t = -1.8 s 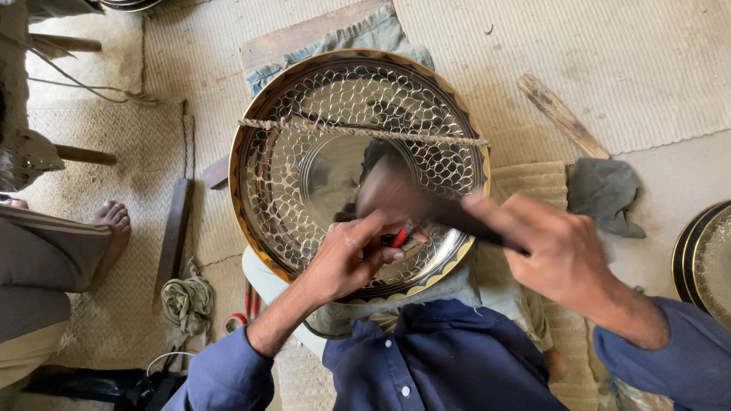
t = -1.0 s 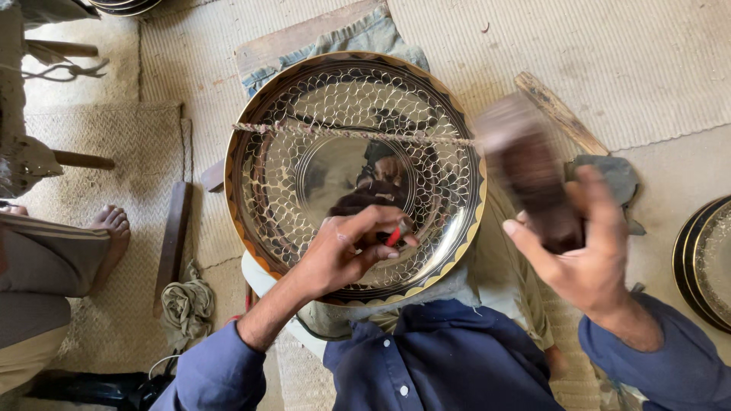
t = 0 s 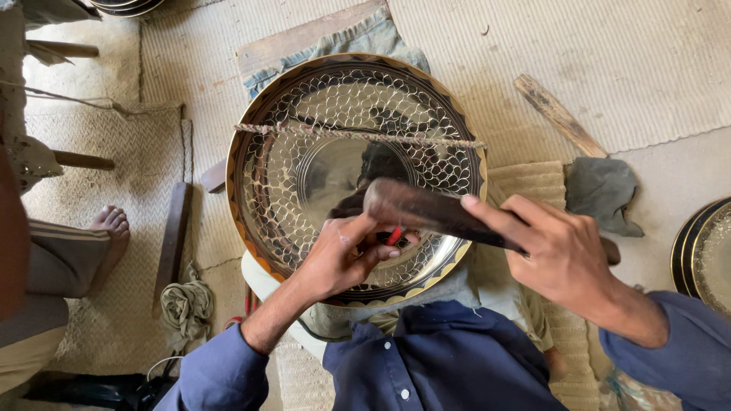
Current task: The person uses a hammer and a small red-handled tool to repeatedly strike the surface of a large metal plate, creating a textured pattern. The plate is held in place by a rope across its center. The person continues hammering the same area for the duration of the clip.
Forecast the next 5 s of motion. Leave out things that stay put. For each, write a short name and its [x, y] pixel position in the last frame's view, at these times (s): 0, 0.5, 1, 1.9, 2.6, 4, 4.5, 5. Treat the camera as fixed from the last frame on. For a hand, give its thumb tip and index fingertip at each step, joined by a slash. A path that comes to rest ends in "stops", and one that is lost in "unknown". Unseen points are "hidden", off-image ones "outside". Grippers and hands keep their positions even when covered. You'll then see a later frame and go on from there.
dark wooden mallet stick: [466, 219] [513, 187] [459, 211] [471, 213] [479, 209] [648, 196] [480, 209] [460, 208]
small red-handled chisel: [395, 235] [394, 232] [395, 234] [398, 235] [397, 236] [386, 221] [387, 226] [389, 227]
left hand: [395, 253]/[402, 223] [393, 249]/[400, 212] [395, 251]/[398, 222] [396, 253]/[401, 218] [395, 251]/[402, 217] [389, 239]/[382, 204] [389, 240]/[389, 208] [390, 243]/[393, 214]
right hand: [505, 238]/[486, 184] [512, 227]/[539, 170] [502, 234]/[476, 184] [510, 235]/[486, 180] [521, 238]/[505, 179] [554, 241]/[657, 182] [519, 233]/[510, 213] [510, 231]/[473, 182]

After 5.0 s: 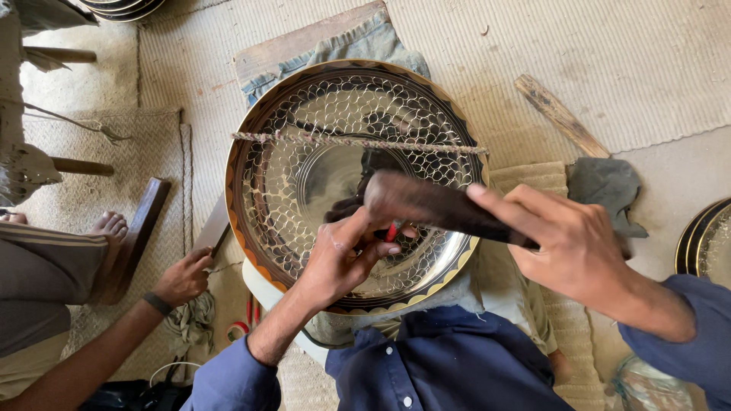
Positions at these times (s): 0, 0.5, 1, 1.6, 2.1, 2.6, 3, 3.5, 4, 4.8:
dark wooden mallet stick: [463, 212] [478, 183] [474, 180] [474, 210] [467, 204] [476, 184] [487, 191] [490, 171] [495, 163] [473, 187]
right hand: [512, 235]/[475, 187] [506, 233]/[495, 163] [505, 223]/[486, 162] [506, 217]/[477, 169] [513, 227]/[481, 172] [511, 223]/[492, 161] [521, 217]/[516, 149] [508, 227]/[503, 156] [510, 225]/[489, 164] [512, 215]/[508, 165]

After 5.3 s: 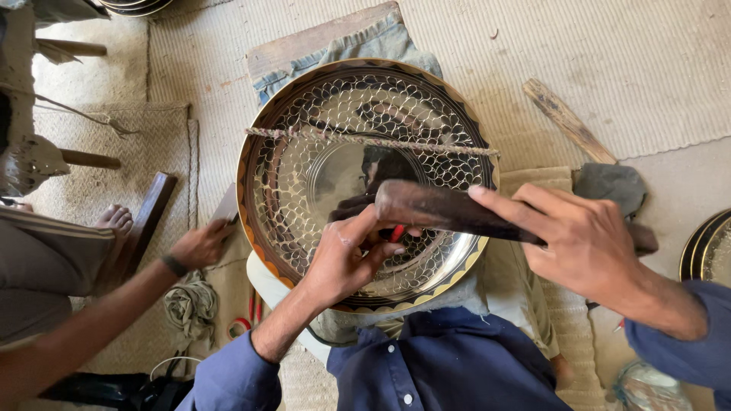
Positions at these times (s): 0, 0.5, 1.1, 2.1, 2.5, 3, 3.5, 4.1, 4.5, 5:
dark wooden mallet stick: [480, 215] [477, 199] [478, 216] [485, 204] [483, 229] [553, 215] [532, 198] [470, 210] [473, 219] [536, 193]
small red-handled chisel: [397, 232] [400, 232] [398, 234] [401, 233] [397, 236] [408, 234] [410, 232] [408, 232] [406, 233] [396, 210]
left hand: [396, 248]/[405, 217] [397, 247]/[403, 213] [397, 248]/[407, 221] [398, 248]/[402, 215] [397, 247]/[397, 226] [403, 249]/[416, 214] [401, 249]/[414, 214] [405, 247]/[415, 216] [404, 250]/[413, 224] [407, 227]/[393, 195]
right hand: [515, 227]/[493, 174] [519, 223]/[516, 191] [516, 234]/[501, 181] [514, 238]/[507, 180] [520, 241]/[495, 198] [507, 262]/[542, 242] [517, 245]/[532, 193] [517, 240]/[499, 187] [514, 237]/[499, 195] [503, 240]/[534, 203]

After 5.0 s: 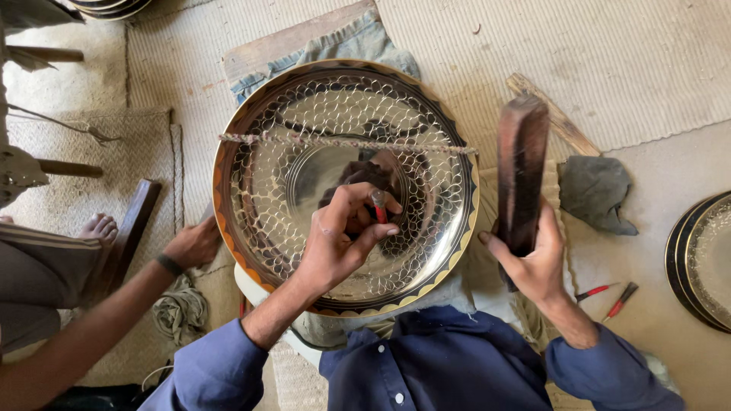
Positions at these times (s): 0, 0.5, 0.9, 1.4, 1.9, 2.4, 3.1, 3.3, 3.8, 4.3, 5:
dark wooden mallet stick: [521, 188] [522, 146] [470, 150] [462, 152] [463, 187] [474, 161] [478, 169] [471, 176] [477, 192] [492, 182] [485, 164]
small red-handled chisel: [380, 210] [384, 208] [386, 208] [388, 210] [390, 215] [393, 213] [393, 218] [394, 219] [385, 216] stops
left hand: [392, 226]/[377, 195] [393, 223]/[383, 190] [391, 225]/[384, 194] [396, 226]/[388, 193] [395, 231]/[395, 202] [396, 231]/[392, 194] [394, 235]/[395, 199] [391, 235]/[394, 197] [387, 231]/[386, 199] [390, 239]/[384, 210] [387, 237]/[386, 202]
right hand: [490, 236]/[520, 199] [514, 206]/[558, 141] [497, 198]/[478, 139] [495, 194]/[479, 129] [502, 191]/[468, 146] [502, 202]/[485, 143] [504, 208]/[492, 141] [511, 210]/[495, 146] [512, 216]/[492, 163] [525, 195]/[536, 147] [495, 217]/[477, 155]

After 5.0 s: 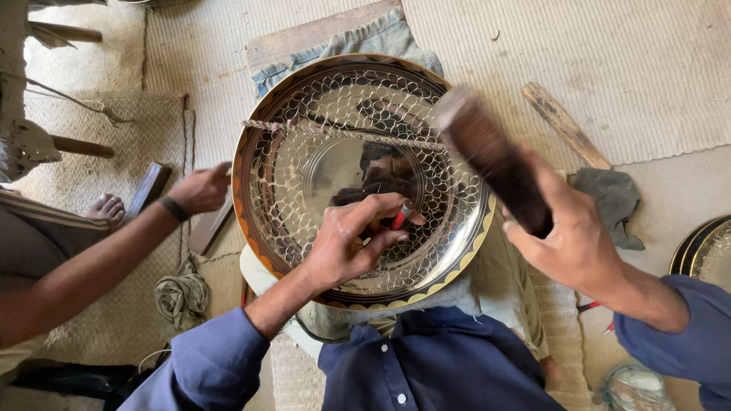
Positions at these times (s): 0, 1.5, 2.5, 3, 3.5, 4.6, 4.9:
dark wooden mallet stick: [503, 169] [493, 180] [487, 173] [512, 156] [517, 148] [527, 206] [537, 226]
small red-handled chisel: [400, 219] [396, 212] [400, 214] [401, 215] [400, 215] [392, 218] [396, 239]
left hand: [399, 236]/[401, 201] [398, 230]/[393, 197] [397, 230]/[401, 196] [400, 231]/[404, 195] [398, 234]/[402, 198] [393, 238]/[396, 207] [398, 262]/[398, 223]
right hand: [509, 223]/[496, 160] [520, 218]/[515, 157] [513, 209]/[506, 149] [512, 211]/[514, 148] [509, 216]/[498, 150] [518, 238]/[545, 193] [487, 272]/[506, 249]

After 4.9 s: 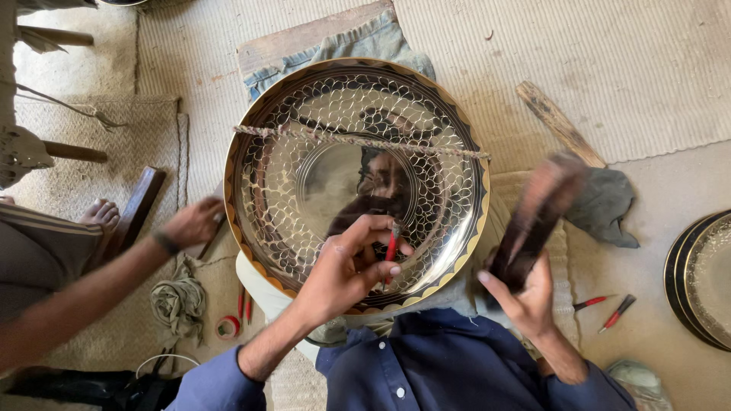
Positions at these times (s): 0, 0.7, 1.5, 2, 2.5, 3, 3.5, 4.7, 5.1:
dark wooden mallet stick: [531, 228] [538, 221] [459, 239] [459, 237] [490, 224] [503, 217] [507, 218] [508, 213] [456, 242]
small red-handled chisel: [392, 244] [400, 249] [401, 252] [401, 253] [401, 254] [402, 255] [402, 256] [400, 252] [400, 251]
left hand: [395, 267]/[394, 228] [401, 269]/[405, 226] [400, 273]/[406, 227] [399, 275]/[405, 228] [400, 276]/[408, 228] [400, 279]/[409, 234] [399, 279]/[409, 231] stops
right hand: [482, 274]/[501, 251] [533, 290]/[552, 214] [489, 287]/[490, 213] [490, 279]/[495, 209] [493, 276]/[488, 210] [487, 286]/[485, 214] [500, 275]/[496, 204] [501, 277]/[497, 209] [498, 283]/[495, 221]

